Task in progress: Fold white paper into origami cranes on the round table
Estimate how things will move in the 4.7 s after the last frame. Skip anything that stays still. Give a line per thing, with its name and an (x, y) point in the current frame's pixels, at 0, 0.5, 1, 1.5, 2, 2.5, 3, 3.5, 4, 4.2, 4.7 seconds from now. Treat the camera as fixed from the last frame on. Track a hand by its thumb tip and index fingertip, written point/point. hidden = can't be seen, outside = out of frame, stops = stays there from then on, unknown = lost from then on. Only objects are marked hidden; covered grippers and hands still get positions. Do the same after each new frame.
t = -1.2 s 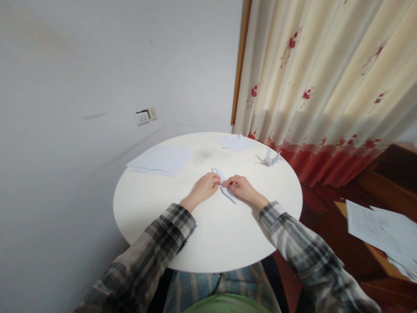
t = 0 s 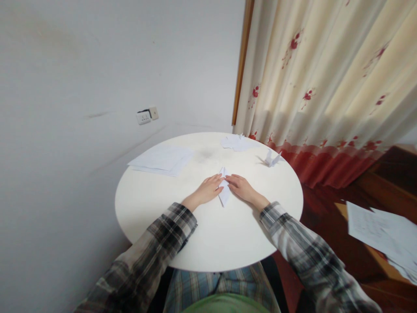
left hand: (223, 188)/(225, 179) (219, 185)/(224, 180) (219, 184)/(225, 182) (222, 186)/(225, 179) (223, 186)/(226, 179) (220, 183)/(220, 175) (220, 183)/(218, 174) (216, 180)/(214, 173) (214, 179)/(211, 172) (211, 178)/(209, 171) (221, 185)/(221, 176)
right hand: (229, 185)/(224, 180) (231, 182)/(226, 183) (227, 186)/(222, 187) (227, 186)/(222, 185) (218, 198)/(220, 176) stops

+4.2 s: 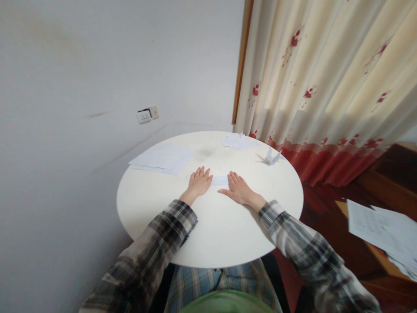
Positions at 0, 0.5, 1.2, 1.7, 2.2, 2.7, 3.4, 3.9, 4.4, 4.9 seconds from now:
partly folded white origami paper: (220, 181) (222, 181) (222, 179) (222, 177) (219, 176) (229, 178) (236, 175) (228, 197) (230, 201) (230, 203)
left hand: (211, 176)/(209, 170) (221, 184)/(222, 174) (220, 183)/(221, 180) (215, 181)/(221, 176) (220, 170)/(219, 168) (227, 175)/(231, 177) (229, 176)/(233, 184) (224, 175)/(225, 173) (221, 173)/(222, 174) (218, 171)/(218, 174)

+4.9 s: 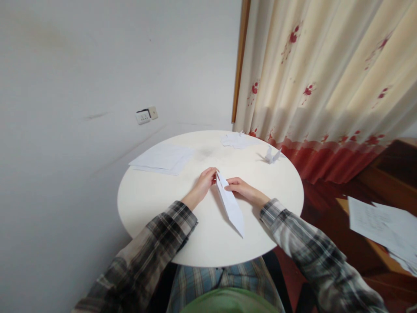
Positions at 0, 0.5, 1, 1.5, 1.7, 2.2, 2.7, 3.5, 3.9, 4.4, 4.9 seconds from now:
partly folded white origami paper: (229, 202) (227, 196) (223, 198) (223, 200) (222, 205) stops
left hand: (218, 170)/(218, 173) (224, 174)/(226, 172) (226, 177)/(225, 174) (228, 179)/(226, 176) (230, 185)/(226, 180) (230, 188)/(227, 183) (231, 190)/(229, 184) (231, 186)/(227, 182) (231, 187)/(227, 182) (232, 190)/(229, 184) (232, 188)/(230, 184)
right hand: (225, 190)/(227, 193) (227, 182)/(226, 184) (226, 177)/(229, 187) (229, 177)/(231, 179) (230, 179)/(228, 178) (232, 178)/(230, 178) (233, 176)/(231, 180) (229, 175)/(230, 178) (229, 176)/(231, 178) (231, 174)/(232, 177) (226, 179)/(230, 179)

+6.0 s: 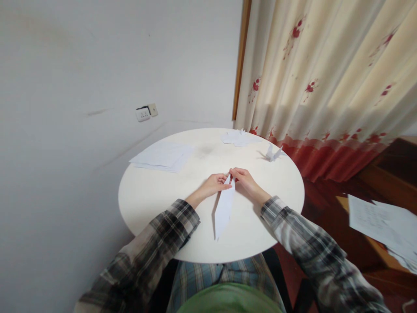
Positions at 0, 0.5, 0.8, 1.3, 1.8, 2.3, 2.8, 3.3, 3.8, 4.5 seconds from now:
partly folded white origami paper: (224, 204) (225, 200) (225, 202) (225, 203) (225, 203) (223, 190) (225, 179) (225, 175) (228, 173) (230, 174)
left hand: (234, 187)/(230, 184) (232, 182)/(226, 180) (233, 183)/(228, 181) (233, 185)/(229, 181) (233, 186)/(229, 183) (224, 171)/(220, 170) (226, 173)/(224, 177) (228, 175)/(223, 173) (224, 170)/(224, 169) (226, 176)/(230, 170)
right hand: (230, 170)/(230, 178) (229, 174)/(230, 176) (230, 173)/(230, 176) (232, 173)/(231, 174) (233, 172)/(232, 175) (225, 180)/(228, 182) (229, 172)/(232, 174) (226, 177)/(230, 179) (232, 172)/(234, 175) (234, 173)/(237, 176)

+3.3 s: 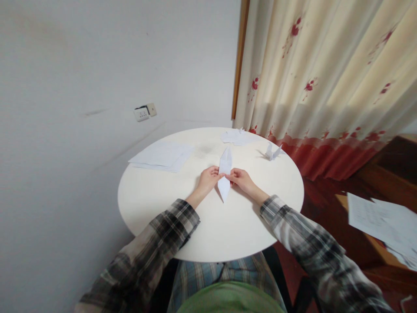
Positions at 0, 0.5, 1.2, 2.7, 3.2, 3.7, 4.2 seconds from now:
right hand: (226, 176)/(230, 179) (231, 171)/(233, 174) (233, 172)/(236, 175) (230, 170)/(231, 173) stops

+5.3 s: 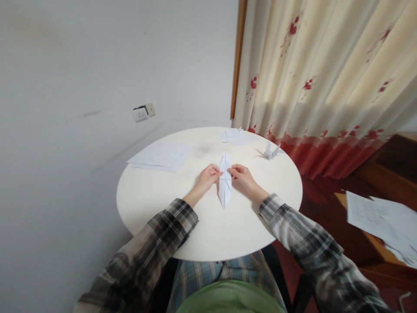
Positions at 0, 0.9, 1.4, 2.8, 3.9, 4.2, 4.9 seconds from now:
partly folded white origami paper: (225, 180) (225, 180) (224, 177) (223, 193) (227, 170) (222, 170) (225, 174)
left hand: (224, 172)/(219, 173) (224, 169)/(222, 173) (226, 172)/(222, 178) (232, 186)/(227, 191) (218, 164)/(215, 157) (219, 167)/(215, 159) (225, 172)/(226, 172)
right hand: (228, 170)/(230, 171) (225, 175)/(230, 178) (226, 175)/(231, 180) (231, 167)/(227, 174) (231, 169)/(230, 165) (230, 171)/(229, 169) (228, 172)/(228, 171)

